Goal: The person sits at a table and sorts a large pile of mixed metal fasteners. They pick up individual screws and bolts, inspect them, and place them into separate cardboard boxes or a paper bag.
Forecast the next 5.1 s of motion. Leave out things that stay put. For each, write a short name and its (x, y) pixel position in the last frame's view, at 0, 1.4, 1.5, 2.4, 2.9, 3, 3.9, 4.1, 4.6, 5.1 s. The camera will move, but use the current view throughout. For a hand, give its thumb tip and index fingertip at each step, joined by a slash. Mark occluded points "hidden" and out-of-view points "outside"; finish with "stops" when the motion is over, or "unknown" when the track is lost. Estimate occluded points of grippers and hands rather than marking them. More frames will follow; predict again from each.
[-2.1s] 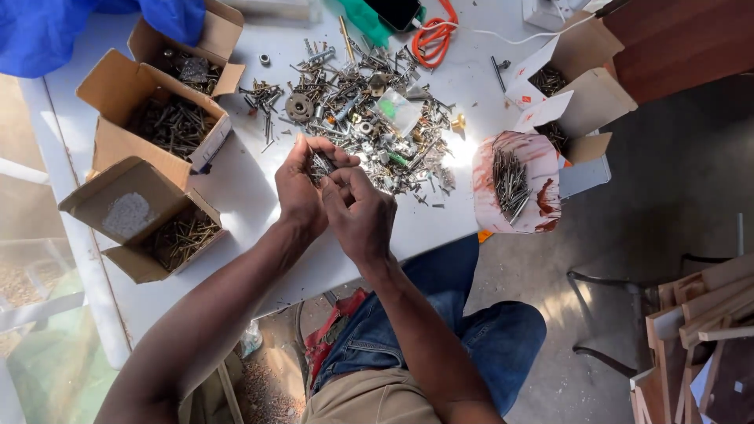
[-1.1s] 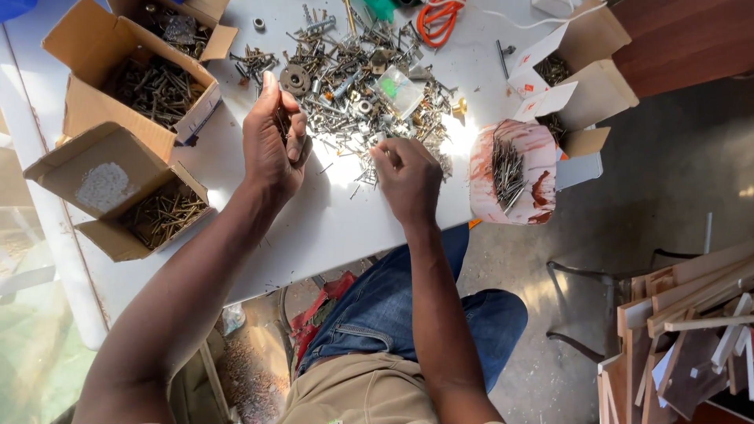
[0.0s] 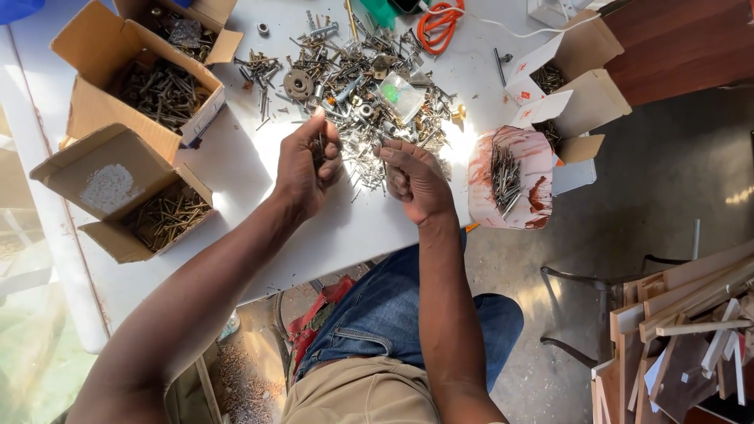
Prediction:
bunch of small silver nails: (318, 150) (305, 144) (305, 146) (304, 133) (316, 145) (319, 150) (285, 125) (289, 127) (309, 145) (304, 135)
left hand: (319, 109)/(336, 136) (290, 97)/(310, 118) (292, 95)/(311, 117) (304, 88)/(318, 117) (304, 106)/(335, 127) (306, 110)/(338, 131) (270, 79)/(292, 120) (277, 80)/(293, 121) (293, 99)/(324, 131) (297, 93)/(308, 126)
right hand: (383, 153)/(377, 150) (329, 172)/(337, 179) (333, 173)/(342, 181) (370, 159)/(375, 154) (384, 144)/(381, 144) (369, 141)/(367, 143) (346, 177)/(365, 174) (360, 170)/(366, 180) (351, 159)/(352, 157) (390, 177)/(392, 172)

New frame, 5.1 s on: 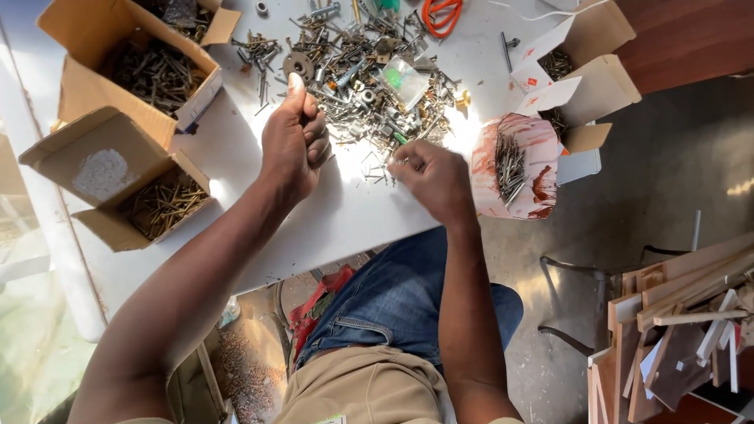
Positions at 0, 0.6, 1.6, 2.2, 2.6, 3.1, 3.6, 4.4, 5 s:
left hand: (296, 77)/(308, 112) (304, 82)/(313, 115) (307, 81)/(318, 122) (296, 82)/(319, 118) (296, 76)/(311, 115) (296, 75)/(312, 117) (295, 77)/(316, 117) (308, 89)/(318, 115) (290, 68)/(301, 123)
right hand: (392, 166)/(395, 161) (385, 168)/(389, 158) (371, 159)/(384, 170) (366, 136)/(368, 139) (374, 158)/(380, 146) (383, 158)/(383, 164) (360, 148)/(379, 160) (374, 140)/(381, 149) (390, 179)/(398, 166)

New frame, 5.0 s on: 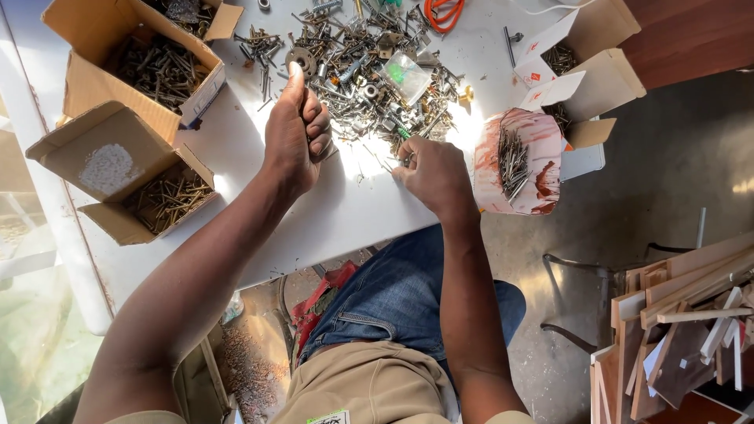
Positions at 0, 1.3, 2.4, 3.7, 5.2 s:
left hand: (294, 62)/(304, 117) (304, 68)/(310, 121) (303, 88)/(332, 121) (310, 97)/(338, 129) (269, 50)/(280, 110)
right hand: (393, 174)/(401, 162) (387, 166)/(399, 169) (326, 125)/(326, 128) (327, 166)/(328, 156) (384, 162)/(394, 169)

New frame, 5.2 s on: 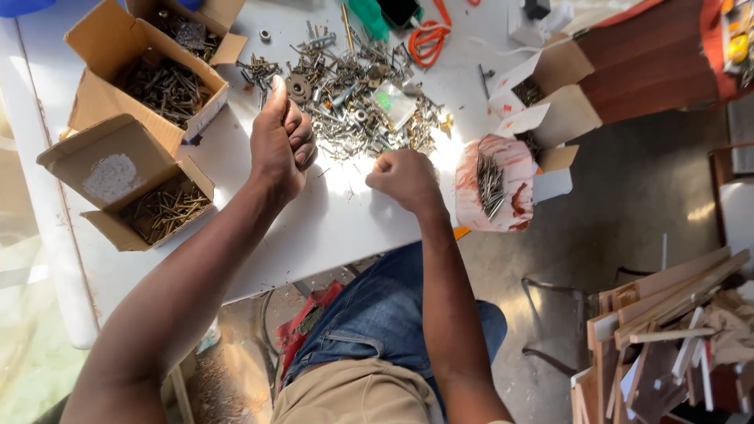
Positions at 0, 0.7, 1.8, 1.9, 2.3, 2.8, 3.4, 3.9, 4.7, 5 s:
bunch of small silver nails: hidden hidden (313, 150) (319, 154) (302, 142) (291, 140) (308, 149) (278, 132) (289, 143) (297, 151)
left hand: (276, 76)/(284, 129) (282, 80)/(289, 129) (309, 103)/(317, 142) (308, 102)/(327, 141) (290, 91)/(304, 130) (275, 83)/(290, 124) (293, 96)/(317, 140) (257, 78)/(277, 125) (259, 84)/(280, 125) (266, 80)/(286, 124)
right hand: (374, 181)/(385, 186) (390, 183)/(390, 186) (352, 172)/(357, 175) (332, 164)/(338, 165) (360, 173)/(362, 175) (352, 188)/(360, 194) (321, 146)/(327, 156) (326, 179)/(335, 178) (310, 160)/(328, 166) (310, 172)/(320, 166)

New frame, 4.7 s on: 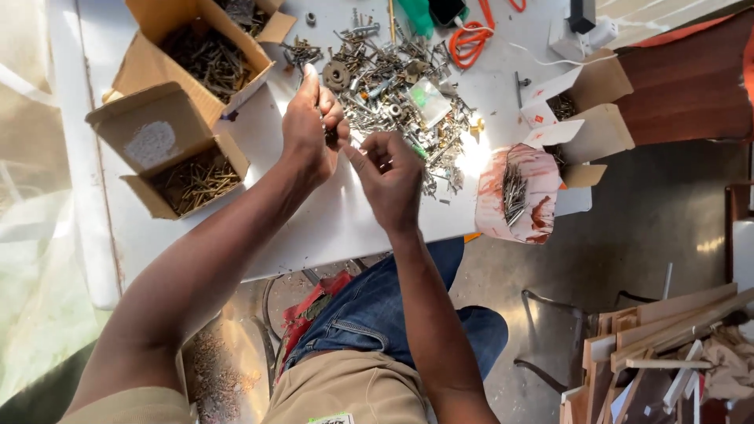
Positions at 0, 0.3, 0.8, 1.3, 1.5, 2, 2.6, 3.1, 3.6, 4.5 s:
bunch of small silver nails: (326, 127) (333, 136) (342, 135) hidden hidden hidden (337, 127) (344, 136) (348, 143) (322, 117)
left hand: (305, 65)/(321, 109) (312, 62)/(326, 108) (333, 69)/(347, 114) (297, 44)/(312, 96) (297, 45)/(311, 98) (308, 48)/(315, 102) (328, 79)/(346, 118) (329, 84)/(355, 121) (341, 91)/(358, 127) (297, 54)/(328, 107)
right hand: (346, 147)/(363, 155) (344, 159)/(354, 154) (350, 155)/(362, 159) (384, 140)/(386, 144) (358, 147)/(377, 139) (367, 145)/(375, 143) (377, 138)/(381, 138) (361, 126)/(370, 132) (372, 124)/(371, 132) (370, 133)/(375, 139)

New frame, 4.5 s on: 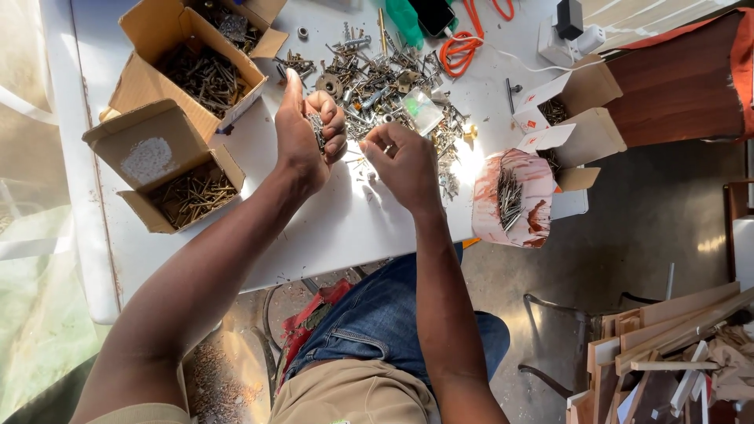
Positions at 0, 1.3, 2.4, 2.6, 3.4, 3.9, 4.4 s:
bunch of small silver nails: (316, 130) (340, 145) (336, 148) (339, 146) (372, 184) (369, 189) (421, 169)
left hand: (289, 69)/(322, 120) (305, 93)/(361, 117) (309, 99)/(361, 123) (306, 96)/(359, 123) (379, 148)/(394, 168) (413, 249)/(436, 192) (359, 137)/(378, 106)
right hand: (364, 143)/(369, 149) (367, 135)/(368, 126) (345, 142)/(343, 144) (396, 118)/(394, 119) (412, 156)/(394, 156) (389, 161)/(374, 159) (440, 152)/(431, 137)

